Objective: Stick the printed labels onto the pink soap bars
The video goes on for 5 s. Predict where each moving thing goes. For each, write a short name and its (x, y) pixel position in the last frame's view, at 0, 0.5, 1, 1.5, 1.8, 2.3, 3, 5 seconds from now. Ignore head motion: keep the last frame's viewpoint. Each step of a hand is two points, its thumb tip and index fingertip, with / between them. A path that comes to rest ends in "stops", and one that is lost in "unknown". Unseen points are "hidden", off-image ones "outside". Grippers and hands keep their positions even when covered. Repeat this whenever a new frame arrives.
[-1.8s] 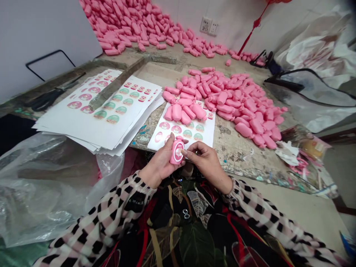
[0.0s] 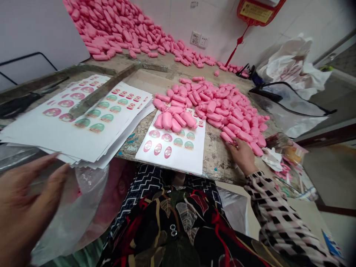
pink soap bar: (227, 138) (159, 186) (162, 170) (165, 173) (165, 173) (166, 174) (165, 174) (158, 172)
oval pink label: (167, 152) (167, 152) (167, 152) (167, 152) (167, 152) (167, 152) (172, 145) (159, 173)
right hand: (227, 143)/(230, 138) (181, 170)/(172, 161) (176, 152)/(176, 153) (175, 153)/(176, 154) (175, 152)/(176, 154) (173, 154)/(173, 156) (174, 146)/(180, 149) (162, 163)/(167, 160)

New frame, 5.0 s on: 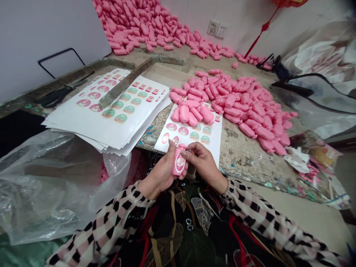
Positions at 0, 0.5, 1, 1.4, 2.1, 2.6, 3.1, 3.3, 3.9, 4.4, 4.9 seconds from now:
pink soap bar: hidden hidden (249, 129) (187, 172) (173, 163) stops
right hand: (183, 153)/(186, 151) (244, 136)/(247, 130) (248, 136)/(250, 130) (198, 177)/(187, 169) (183, 140)/(185, 142) (182, 142)/(183, 144) (182, 142)/(183, 144) (180, 144)/(181, 147) (182, 141)/(184, 144) (180, 143)/(181, 147) (176, 141)/(182, 144)

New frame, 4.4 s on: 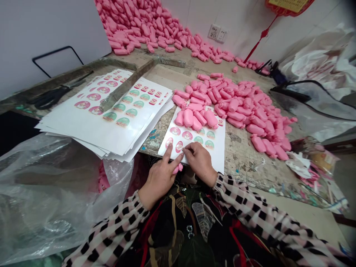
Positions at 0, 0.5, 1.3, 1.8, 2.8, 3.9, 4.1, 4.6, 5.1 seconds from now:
pink soap bar: (178, 168) (177, 169) (166, 162) (174, 161) (177, 162) (183, 165) (183, 165) (184, 164) (177, 167)
oval pink label: (179, 147) (180, 147) (180, 153) (176, 161) (178, 163) (184, 165) (184, 166) (182, 164) (175, 169)
small thin metal tool: hidden hidden hidden hidden hidden (193, 155) (193, 154) (198, 153) (208, 151)
left hand: (174, 169)/(183, 154) (173, 170)/(183, 155) (165, 149)/(174, 151) (170, 143)/(184, 152) (170, 144)/(182, 150) (175, 144)/(189, 159) (177, 146)/(191, 159) (189, 159)/(188, 158) (189, 167)/(182, 156)
right hand: (185, 149)/(185, 152) (181, 147)/(186, 150) (187, 154)/(193, 156) (182, 165)/(187, 166) (179, 168)/(185, 158) (192, 158)/(194, 154) (192, 159)/(194, 153) (197, 155)/(198, 153) (207, 153)/(207, 151)

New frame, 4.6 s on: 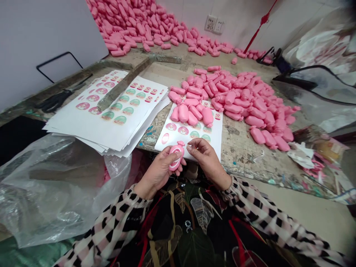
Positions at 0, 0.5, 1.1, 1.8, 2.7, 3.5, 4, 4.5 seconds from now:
pink soap bar: (176, 156) (170, 160) (52, 179) hidden hidden hidden hidden hidden
pink soap bar: hidden (263, 132) (258, 133) (231, 135) (163, 157) stops
oval pink label: (175, 157) (169, 162) (55, 183) hidden hidden hidden hidden hidden
small thin metal tool: (190, 146) (200, 143) hidden hidden hidden hidden hidden hidden
left hand: (180, 152)/(181, 151) (181, 160)/(175, 150) (75, 165)/(72, 162) (179, 156)/(178, 147) (169, 161)/(169, 149) stops
right hand: (189, 148)/(190, 146) (199, 145)/(200, 144) (257, 140)/(257, 139) (240, 140)/(234, 141) (175, 137)/(174, 138) (173, 137)/(173, 140) (171, 141)/(171, 143) (172, 141)/(171, 143)

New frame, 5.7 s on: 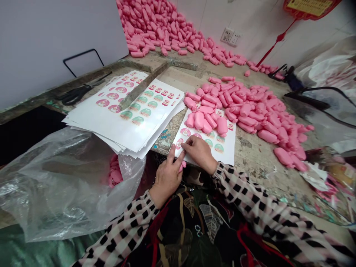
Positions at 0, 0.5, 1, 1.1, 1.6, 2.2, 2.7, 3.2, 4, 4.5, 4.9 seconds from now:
pink soap bar: (182, 165) (182, 166) (167, 162) (169, 166) (183, 163) (183, 164) (183, 164) (187, 167) hidden hidden hidden
oval pink label: (180, 144) (181, 142) (194, 144) (193, 146) (185, 164) (184, 164) (184, 165) (187, 168) hidden hidden hidden
small thin metal tool: hidden hidden hidden hidden hidden hidden hidden hidden (206, 163) (218, 176) (222, 164)
left hand: (179, 168)/(185, 151) (179, 168)/(184, 152) (178, 164)/(174, 150) (171, 155)/(176, 152) (180, 145)/(192, 153) (179, 144)/(191, 152) (178, 144)/(193, 152) (176, 146)/(193, 157) unknown
right hand: (183, 144)/(187, 147) (184, 141)/(190, 143) (199, 146)/(202, 148) (197, 148)/(201, 151) (193, 165)/(196, 166) (191, 166)/(193, 166) (190, 167)/(192, 166) (187, 164)/(193, 156) (202, 165)/(202, 165) (219, 177)/(216, 161) (228, 168)/(220, 162)

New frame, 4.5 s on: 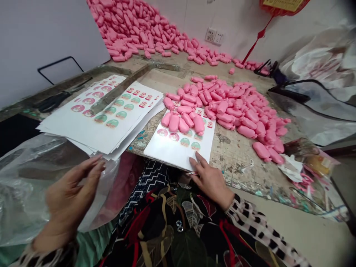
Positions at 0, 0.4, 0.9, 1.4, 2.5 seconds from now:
white sheet of printed labels: (181, 137) (185, 133) (182, 132) (180, 128) (239, 170)
small thin metal tool: (191, 174) (196, 162) (222, 149) hidden (343, 161)
left hand: (111, 172)/(105, 158) (157, 163)/(158, 159) (182, 149)/(183, 146) (180, 144)/(183, 143) (184, 164)/(193, 162)
right hand: (192, 174)/(191, 159) (200, 165)/(194, 160) (214, 150)/(211, 147) unknown

